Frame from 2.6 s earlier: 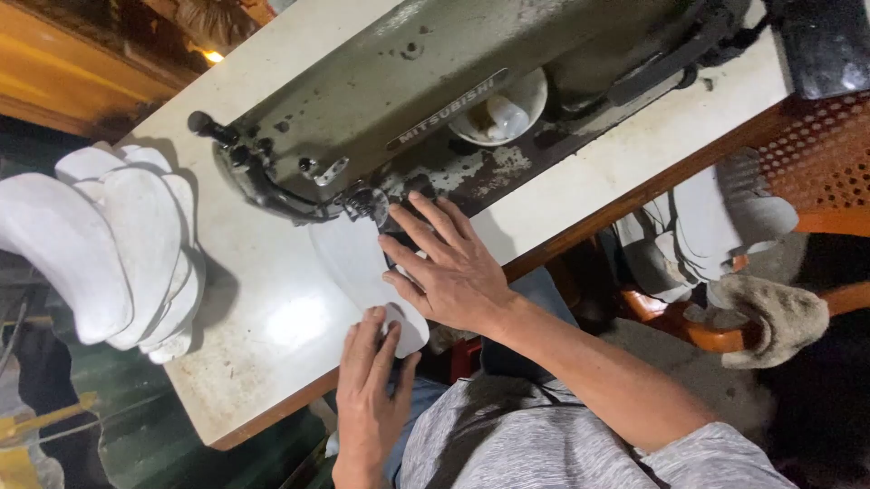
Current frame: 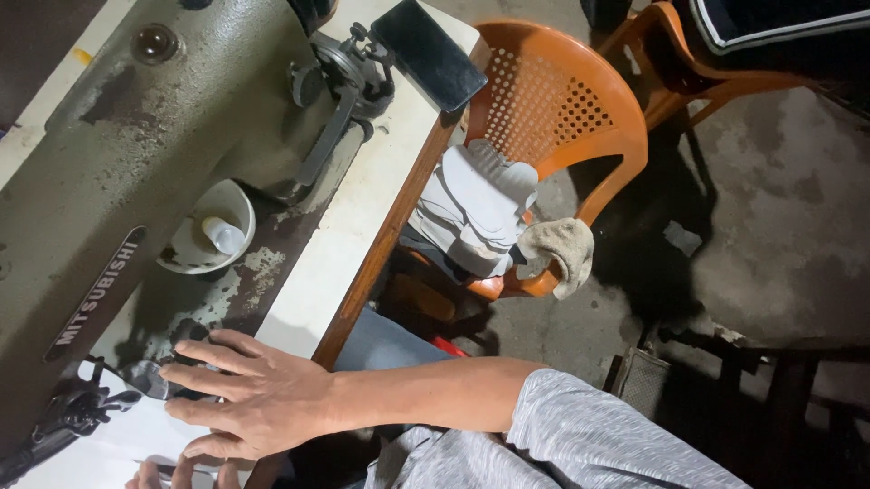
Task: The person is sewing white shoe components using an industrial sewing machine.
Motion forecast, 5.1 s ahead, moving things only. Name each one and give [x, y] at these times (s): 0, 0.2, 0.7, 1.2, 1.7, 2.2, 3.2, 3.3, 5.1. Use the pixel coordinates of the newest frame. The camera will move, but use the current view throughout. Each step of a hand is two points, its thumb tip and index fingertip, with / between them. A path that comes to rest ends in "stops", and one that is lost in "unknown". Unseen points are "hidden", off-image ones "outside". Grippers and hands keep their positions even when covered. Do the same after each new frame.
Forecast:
white shoe insole: [120, 428] [124, 459] [124, 445] [126, 439] [141, 429] [132, 421] [115, 438] [117, 436] [127, 432]
right hand: [192, 451]/[180, 409] [180, 464]/[164, 405] [176, 465]/[153, 417] [176, 457]/[163, 418] [191, 459]/[178, 410] [196, 461]/[171, 413] [177, 482]/[146, 423] [177, 482]/[145, 423] [189, 468]/[155, 405]

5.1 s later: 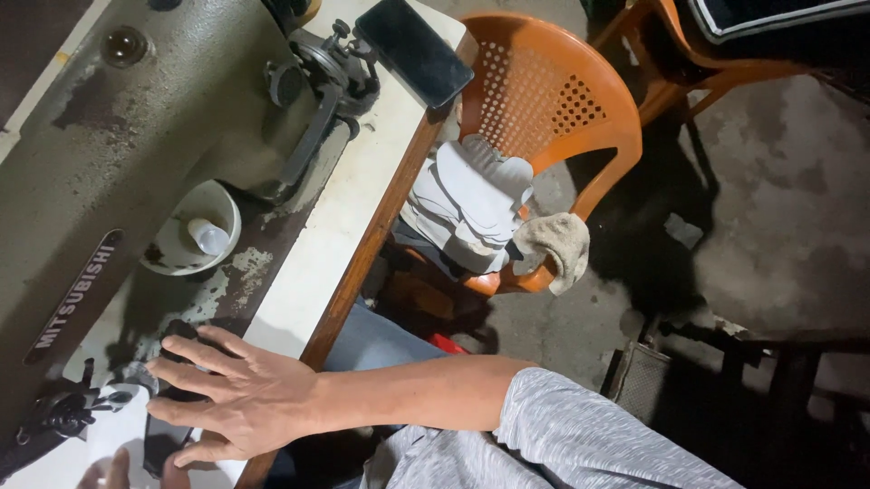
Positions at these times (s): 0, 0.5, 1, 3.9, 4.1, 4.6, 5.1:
white shoe insole: [117, 429] [141, 435] [144, 444] [140, 431] [131, 429] [134, 442] [116, 446]
right hand: [180, 464]/[143, 402] [187, 455]/[158, 404] [183, 457]/[152, 399] [192, 435]/[171, 402] [192, 440]/[169, 404] [180, 449]/[163, 426] [175, 452]/[151, 435]

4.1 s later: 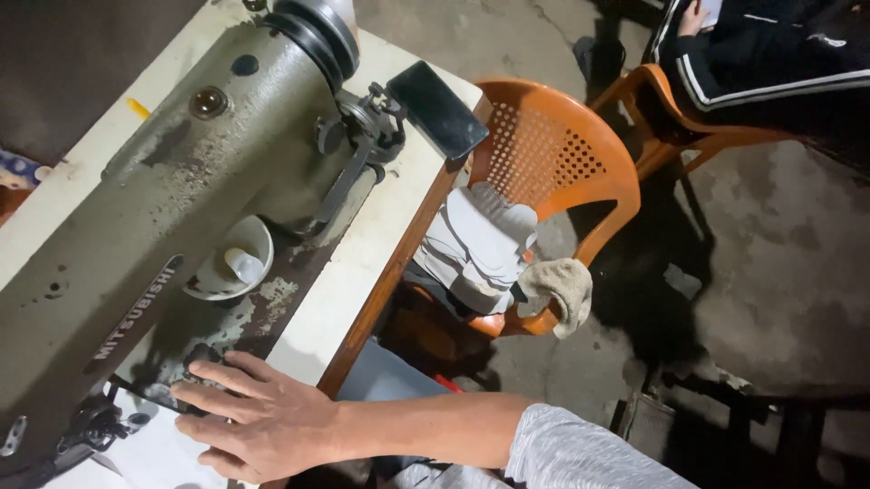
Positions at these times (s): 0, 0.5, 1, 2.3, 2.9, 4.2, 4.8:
white shoe insole: [147, 448] [143, 464] [127, 467] [126, 467] [127, 463] [120, 462] outside
right hand: [203, 464]/[185, 425] [190, 471]/[176, 447] [185, 474]/[164, 456] outside/[163, 464] outside/[158, 452] outside/[152, 451] outside/[146, 462]

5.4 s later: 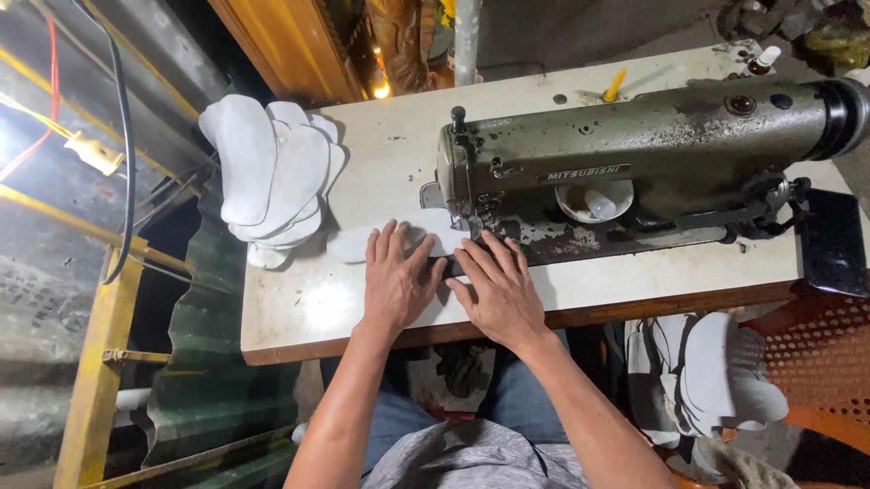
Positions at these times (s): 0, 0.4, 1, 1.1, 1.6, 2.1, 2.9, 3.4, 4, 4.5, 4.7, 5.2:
white shoe insole: [394, 236] [414, 253] [436, 250] [443, 254] [494, 245] [488, 257] [484, 244] [476, 256] [454, 253] stops
white shoe insole: hidden hidden hidden hidden hidden hidden [709, 362] [724, 365] [641, 410] [444, 371] [459, 365] [442, 368]
left hand: [445, 261]/[433, 238] [435, 274]/[422, 251] [422, 331]/[409, 309] [436, 349]/[423, 320] [467, 343]/[474, 335] [459, 349]/[451, 319] [479, 332]/[474, 299] [462, 321]/[453, 299] [433, 306]/[433, 291] [396, 357]/[403, 341] [427, 360]/[393, 318] [447, 357]/[436, 321]
right hand: [447, 281]/[455, 253] [454, 278]/[460, 254] [462, 273]/[469, 245] [466, 269]/[471, 242] [470, 282]/[470, 258] [611, 361]/[630, 331] [690, 377]/[700, 389] [725, 396]/[735, 405] [666, 409]/[661, 385] [490, 442]/[490, 372] [490, 422]/[493, 365] [507, 316]/[505, 288]

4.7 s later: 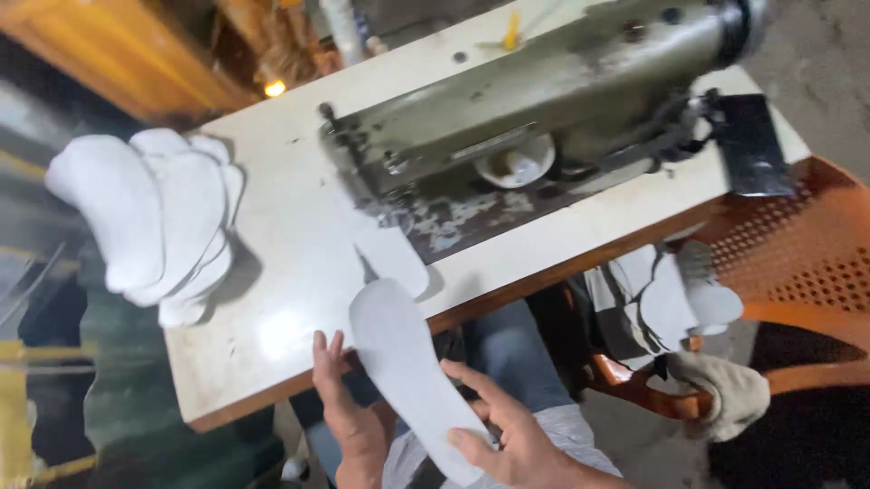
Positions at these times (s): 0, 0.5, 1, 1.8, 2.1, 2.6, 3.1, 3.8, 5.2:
white shoe insole: [385, 244] [385, 244] [383, 240] [385, 237] [384, 235] [379, 230] [378, 225] [352, 171] [348, 133]
white shoe insole: [412, 374] [395, 381] [412, 378] [421, 358] [425, 346] [426, 333] [431, 303] [407, 299] [396, 282]
left hand: [384, 371]/[333, 341] [399, 366]/[375, 336] [421, 367]/[399, 328] [397, 330]/[405, 307] [392, 320]/[408, 296] [376, 307]/[399, 266] [394, 319]/[388, 261] [373, 247]/[371, 234] [356, 211]/[338, 188]
right hand: [454, 425]/[449, 361] [450, 308]/[437, 282] [415, 270]/[413, 265] [409, 260]/[403, 256] [416, 259]/[402, 253] [431, 274]/[407, 272] [435, 291]/[417, 287] [423, 290]/[402, 285] [420, 272]/[402, 264]

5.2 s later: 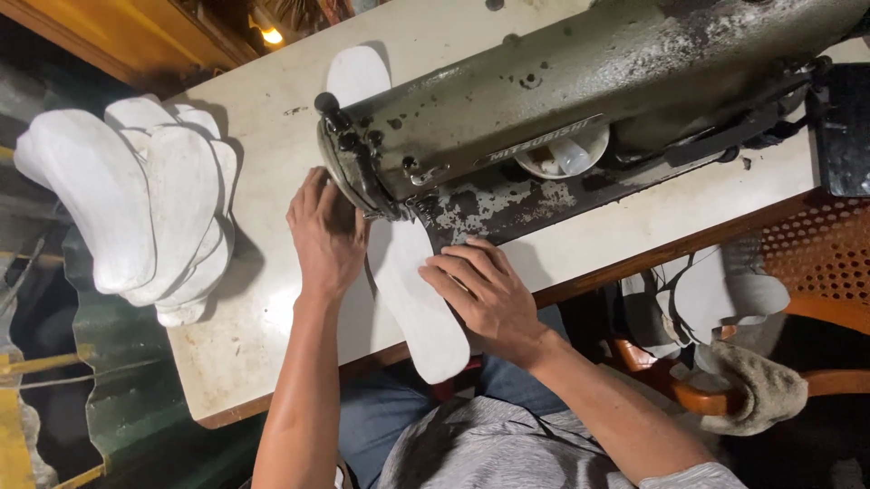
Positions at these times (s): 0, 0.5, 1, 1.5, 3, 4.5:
white shoe insole: [356, 111] [327, 108] [315, 138] [163, 180] [168, 218] [168, 218]
white shoe insole: [413, 296] [407, 294] [404, 287] [400, 284] [409, 267] [411, 250]
left hand: [366, 202]/[345, 173] [328, 190]/[315, 155] [335, 215]/[296, 185] [186, 258]/[159, 234] [448, 333]/[433, 305] [431, 301]/[414, 272]
right hand: [441, 285]/[420, 274] [438, 294]/[417, 280] [446, 295]/[411, 278] [448, 298]/[417, 288] [454, 290]/[438, 270] [456, 282]/[441, 265]

